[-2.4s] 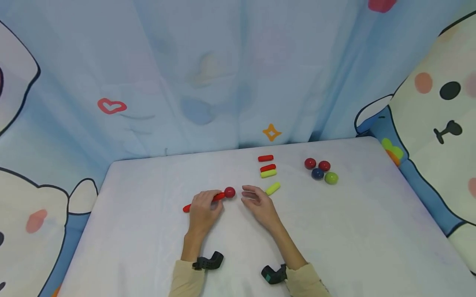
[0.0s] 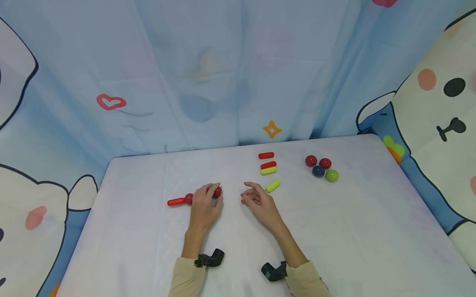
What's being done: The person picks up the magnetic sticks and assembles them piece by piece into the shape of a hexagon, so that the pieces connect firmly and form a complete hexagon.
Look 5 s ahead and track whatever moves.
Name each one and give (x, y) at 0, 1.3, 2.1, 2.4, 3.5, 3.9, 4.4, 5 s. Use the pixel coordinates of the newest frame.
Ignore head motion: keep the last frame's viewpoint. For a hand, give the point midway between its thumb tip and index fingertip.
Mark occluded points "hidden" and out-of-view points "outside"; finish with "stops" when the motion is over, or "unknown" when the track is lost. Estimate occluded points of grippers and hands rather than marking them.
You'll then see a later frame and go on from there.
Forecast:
right hand: (256, 188) (255, 186) (249, 180) (247, 178) (261, 162) (272, 159) (283, 158) (284, 164)

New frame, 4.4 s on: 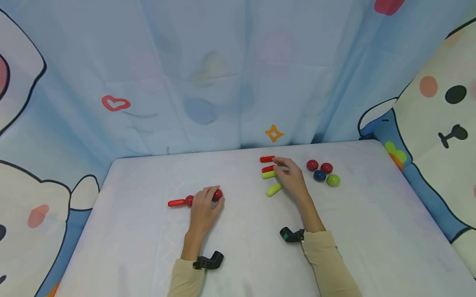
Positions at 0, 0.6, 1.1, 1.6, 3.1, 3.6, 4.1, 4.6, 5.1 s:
red magnetic stick: (269, 168) (269, 169) (273, 170) (274, 169) (245, 180) (236, 184) (235, 186) (234, 189) (231, 191)
right hand: (285, 162) (285, 168) (288, 169) (289, 170) (262, 177) (254, 181) (250, 184) (248, 187) (246, 188)

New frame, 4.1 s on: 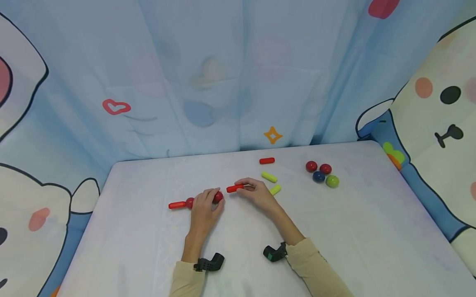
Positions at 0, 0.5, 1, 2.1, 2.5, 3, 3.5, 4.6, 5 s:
red magnetic stick-and-ball chain: (191, 203) (191, 203) (191, 203) (183, 205) (183, 205) (183, 206) (174, 210) stops
red magnetic stick: (234, 188) (234, 191) (231, 193) (222, 194) (223, 194) (222, 196) (213, 193) (215, 198) (215, 198)
right hand: (250, 185) (248, 189) (246, 190) (248, 187) (252, 183) (263, 175) (269, 171) (281, 167) (288, 163)

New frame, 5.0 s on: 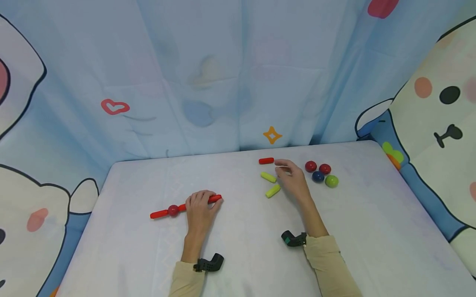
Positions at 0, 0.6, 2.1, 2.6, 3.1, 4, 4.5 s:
red magnetic ball: (311, 167) hidden (310, 166) (307, 168) (302, 170) (292, 166) (270, 168)
red magnetic ball: (325, 169) (325, 169) (334, 168) (341, 164) stops
right hand: (288, 163) (307, 157) (315, 163) (315, 167) (311, 169) (300, 163) (279, 167)

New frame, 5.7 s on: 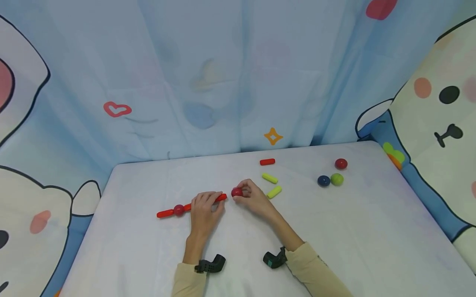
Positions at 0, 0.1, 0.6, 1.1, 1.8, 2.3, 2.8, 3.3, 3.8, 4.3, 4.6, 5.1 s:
red magnetic stick-and-ball chain: (179, 210) (180, 209) (181, 209) (181, 209) (175, 214) (173, 214) (167, 214) stops
red magnetic ball: (237, 193) (236, 194) (235, 194) (234, 194) (227, 196) (225, 196) (219, 194) stops
right hand: (249, 191) (248, 191) (247, 193) (246, 193) (249, 190) (251, 188) (255, 185) (266, 176) (277, 169) (281, 161) (279, 162) (285, 165)

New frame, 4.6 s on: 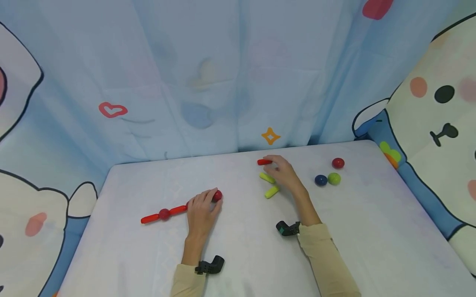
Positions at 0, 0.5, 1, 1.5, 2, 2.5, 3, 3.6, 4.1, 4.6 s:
red magnetic stick: (265, 162) (265, 162) (265, 162) (266, 163) (271, 165) (265, 161) (234, 184) (230, 190) (229, 192) (226, 191)
right hand: (277, 162) (283, 165) (277, 162) (277, 164) (283, 166) (279, 160) (250, 181) (245, 188) stops

